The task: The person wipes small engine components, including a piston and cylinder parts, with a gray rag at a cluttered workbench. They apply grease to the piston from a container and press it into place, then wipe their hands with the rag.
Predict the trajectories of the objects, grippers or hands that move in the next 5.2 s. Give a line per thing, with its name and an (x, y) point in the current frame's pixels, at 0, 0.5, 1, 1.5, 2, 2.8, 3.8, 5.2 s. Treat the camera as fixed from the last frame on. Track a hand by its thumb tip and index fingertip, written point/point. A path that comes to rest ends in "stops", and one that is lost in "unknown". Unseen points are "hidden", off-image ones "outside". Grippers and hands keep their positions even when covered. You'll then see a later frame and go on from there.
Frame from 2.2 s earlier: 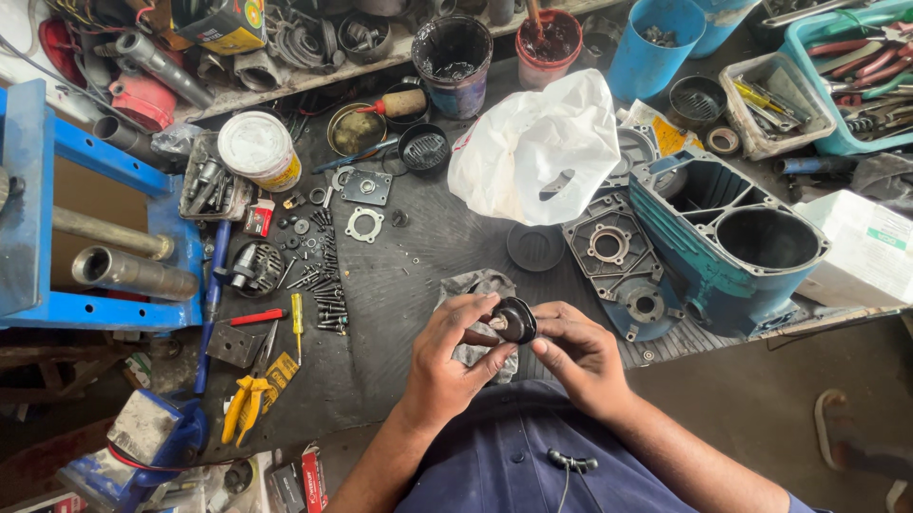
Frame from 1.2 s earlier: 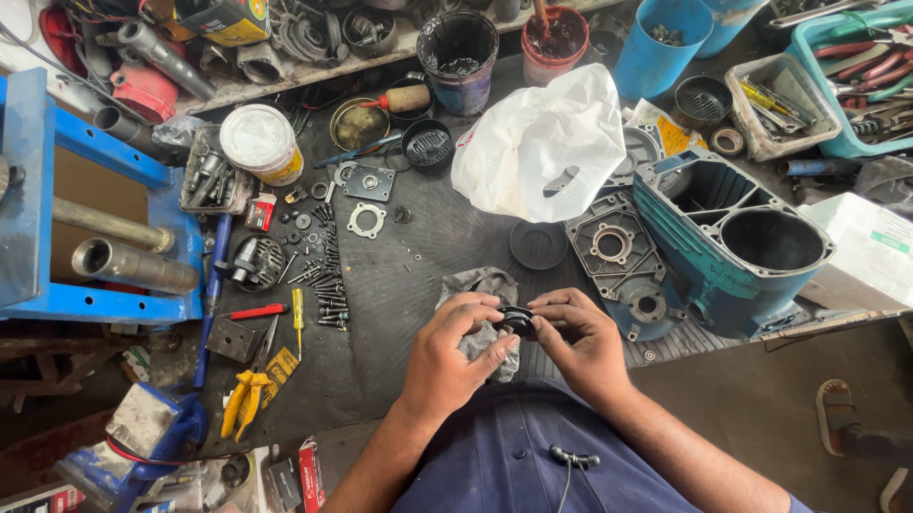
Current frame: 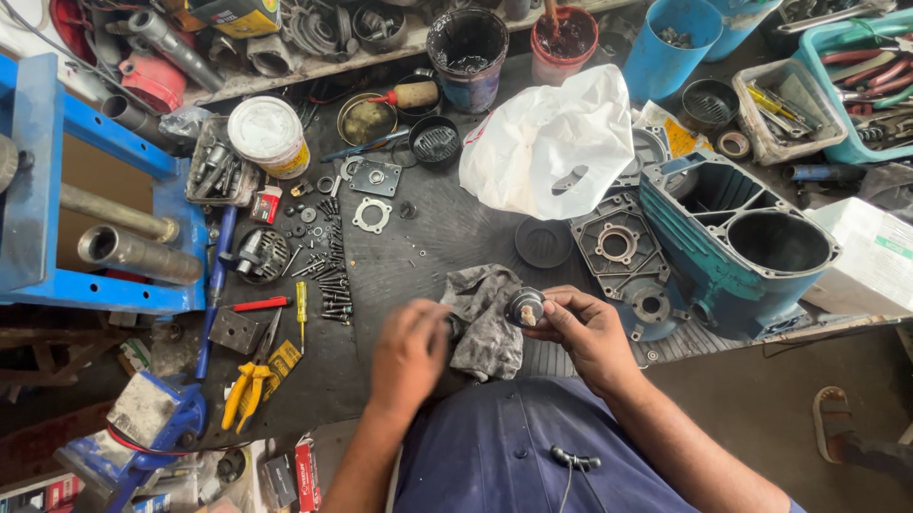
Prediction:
round black valve part with brass stem: (526, 308) (535, 321) (501, 347) hidden hidden (425, 421) (404, 428) (482, 327)
gray rag: (482, 322) (490, 323) (427, 297) (427, 388) (409, 433) (373, 434) (356, 432) (453, 328)
left hand: (448, 331)/(451, 310) (495, 343)/(485, 320) (393, 279)/(405, 273) (434, 393)/(429, 380) (414, 434)/(399, 434) (373, 442)/(390, 426) (377, 402)/(369, 421) (459, 342)/(461, 311)
right hand: (550, 305)/(536, 302) (559, 329)/(549, 323) (522, 355)/(518, 352) (463, 404)/(449, 383) (425, 443)/(426, 441) (423, 421)/(426, 421) (400, 432)/(402, 435) (491, 332)/(486, 334)

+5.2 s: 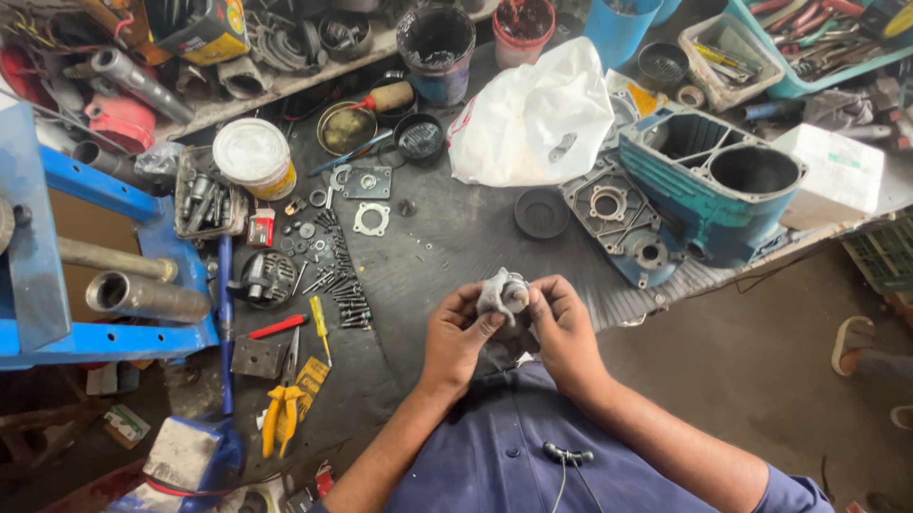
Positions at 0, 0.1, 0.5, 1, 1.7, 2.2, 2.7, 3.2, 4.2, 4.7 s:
round black valve part with brass stem: (514, 296) (514, 288) (537, 286) (542, 274) (549, 252) (541, 255) (530, 270) stops
thin black gasket ring: (466, 311) (466, 311) (466, 311) (466, 311) (466, 311) (466, 311) (478, 301) (521, 315) (533, 319) (540, 320)
gray rag: (496, 296) (501, 278) (534, 252) (542, 257) (471, 317) (485, 345) (485, 345) (486, 349) (505, 319) (488, 314)
left hand: (502, 311)/(496, 283) (494, 293)/(499, 284) (521, 258)/(530, 262) (539, 273)/(541, 267) (417, 269)/(418, 289) (473, 303)/(460, 288) (483, 288)/(476, 288) (482, 349)/(476, 315) (543, 312)/(534, 308) (478, 306)/(467, 303)
right hand: (529, 296)/(523, 299) (527, 295)/(524, 296) (559, 290)/(556, 295) (561, 287)/(565, 292) (577, 256)/(574, 266) (565, 261)/(560, 270) (542, 276)/(542, 262) (544, 306)/(542, 306) (563, 322)/(561, 314) (570, 311)/(566, 311)

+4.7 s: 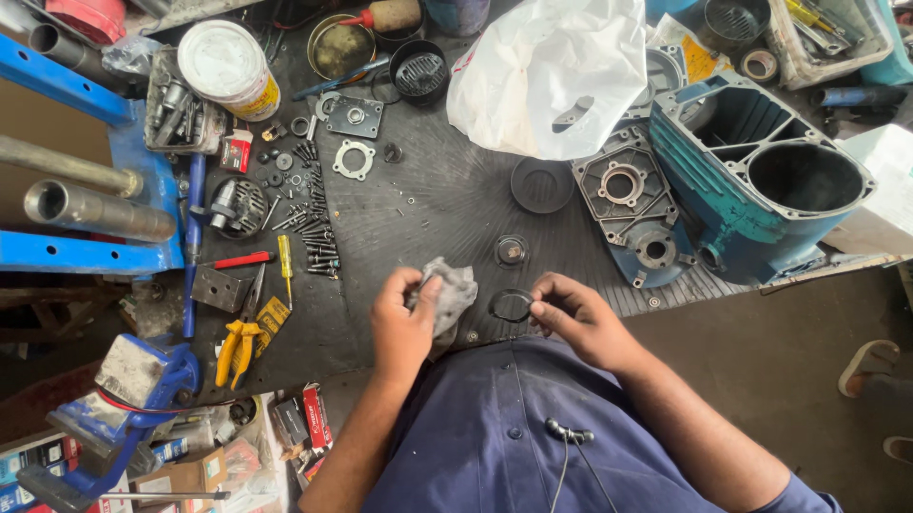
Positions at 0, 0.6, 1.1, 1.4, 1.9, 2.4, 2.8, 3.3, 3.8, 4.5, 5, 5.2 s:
thin black gasket ring: (511, 305) (515, 284) (512, 272) (511, 265) (509, 254) (516, 264) (506, 265) (502, 267) (510, 244) (509, 243) (510, 253) (508, 256)
gray rag: (448, 294) (422, 277) (492, 291) (489, 292) (470, 274) (484, 268) (429, 259) (406, 268) stops
left hand: (438, 283)/(427, 276) (424, 290)/(418, 268) (497, 298)/(498, 283) (494, 291)/(489, 279) (444, 266)/(475, 255) (500, 273)/(495, 270) (450, 260)/(410, 264) (490, 260)/(495, 254) (498, 235)/(495, 222) (494, 236)/(490, 227) (494, 248)/(496, 238) (492, 252)/(497, 245)
right hand: (534, 309)/(531, 307) (540, 287)/(534, 289) (519, 308)/(515, 298) (518, 304)/(515, 301) (529, 268)/(528, 267) (515, 277)/(514, 279) (517, 280)/(524, 292) (519, 288)/(516, 275) (532, 250)/(530, 246) (527, 245)/(527, 237) (529, 257)/(528, 250) (532, 256)/(526, 248)

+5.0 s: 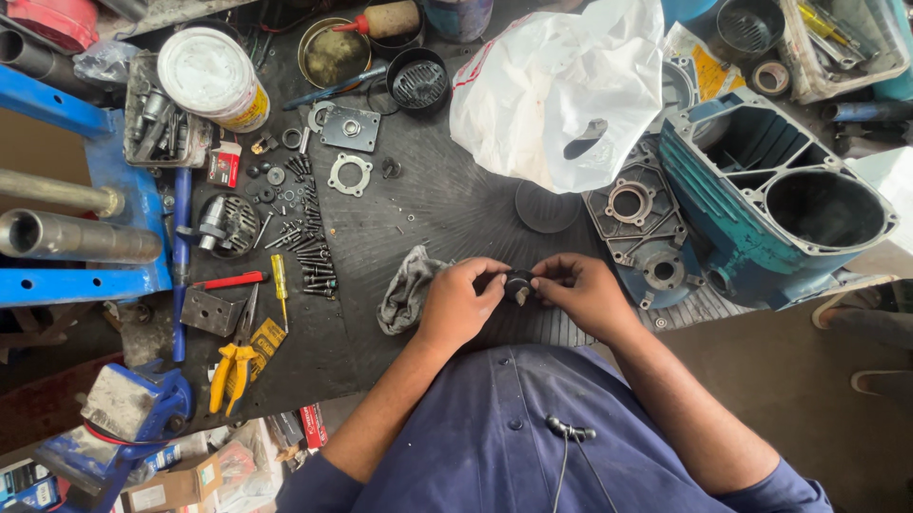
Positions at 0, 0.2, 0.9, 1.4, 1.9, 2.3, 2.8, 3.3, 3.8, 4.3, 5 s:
round black valve part with brass stem: (518, 288) (518, 293) (501, 324) (458, 344) (379, 381) (339, 432) (289, 474) (280, 478) (276, 484) (284, 480) (341, 456)
thin black gasket ring: (518, 282) (517, 288) (500, 320) (459, 340) (383, 375) (344, 419) (296, 470) (286, 474) (283, 480) (289, 476) (349, 439)
left hand: (503, 279)/(505, 267) (501, 285)/(506, 277) (472, 330)/(483, 312) (436, 370)/(438, 326) (353, 412)/(346, 365) (309, 443)/(306, 411) (275, 470)/(257, 473) (265, 477)/(243, 484) (254, 482)/(241, 484) (260, 486)/(255, 472) (313, 451)/(309, 439)
right hand: (537, 284)/(535, 275) (542, 287)/(535, 276) (525, 318)/(515, 307) (493, 335)/(477, 331) (423, 361)/(410, 363) (378, 426)/(372, 409) (331, 476)/(309, 483) (324, 485)/(302, 494) (321, 487)/(295, 504) (329, 483)/(307, 491) (381, 449)/(376, 432)

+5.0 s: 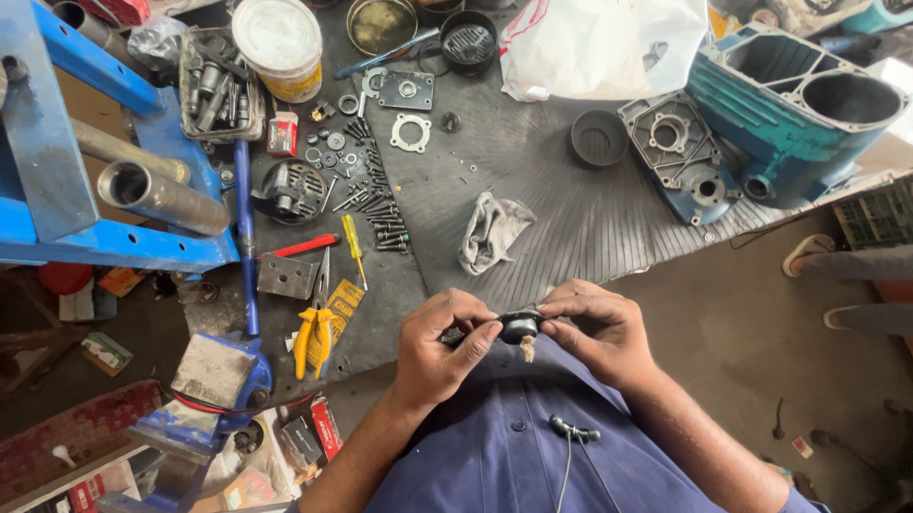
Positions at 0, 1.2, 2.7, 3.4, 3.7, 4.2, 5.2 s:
round black valve part with brass stem: (519, 329) (634, 248) (655, 235) (672, 233) (668, 238) (668, 236) (643, 227)
thin black gasket ring: (519, 316) (638, 245) (650, 232) (678, 231) (673, 236) (675, 233) (641, 218)
left hand: (496, 325)/(487, 319) (640, 263)/(623, 234) (669, 256)/(640, 239) (705, 257)/(691, 202) (717, 260)/(691, 195) (700, 262)/(688, 206) (635, 217)/(634, 206)
right hand: (544, 328)/(539, 311) (652, 280)/(648, 229) (658, 267)/(665, 219) (680, 262)/(659, 211) (682, 258)/(640, 216) (677, 256)/(643, 220) (662, 221)/(628, 217)

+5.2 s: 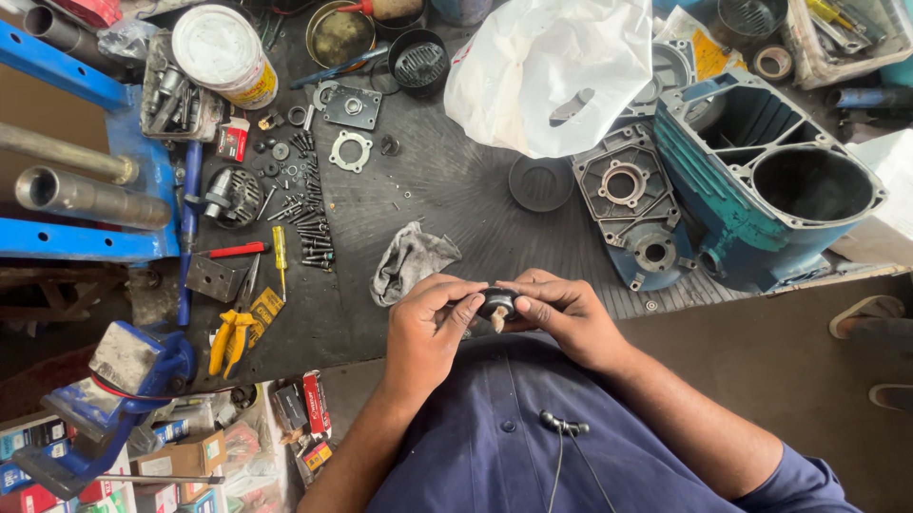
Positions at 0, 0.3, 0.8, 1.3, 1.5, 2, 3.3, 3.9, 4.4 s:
round black valve part with brass stem: (496, 306) (502, 306) (501, 323) hidden hidden hidden (311, 229) (232, 87) (208, 92)
thin black gasket ring: (496, 296) (502, 296) (501, 315) hidden hidden hidden (313, 228) (258, 158) (206, 92)
left hand: (479, 297)/(483, 284) (482, 300)/(486, 280) (488, 322)/(483, 310) (498, 324)/(489, 315) (498, 318)/(490, 309) (496, 315)/(496, 302) (303, 234)/(307, 226) (244, 89)/(241, 78) (358, 281)/(360, 263)
right hand: (523, 302)/(496, 289) (526, 297)/(498, 285) (516, 325)/(502, 306) (505, 328)/(503, 314) (514, 327)/(509, 306) (531, 320)/(525, 308) (446, 287)/(442, 276) (431, 309)/(431, 298) (398, 314)/(400, 299)

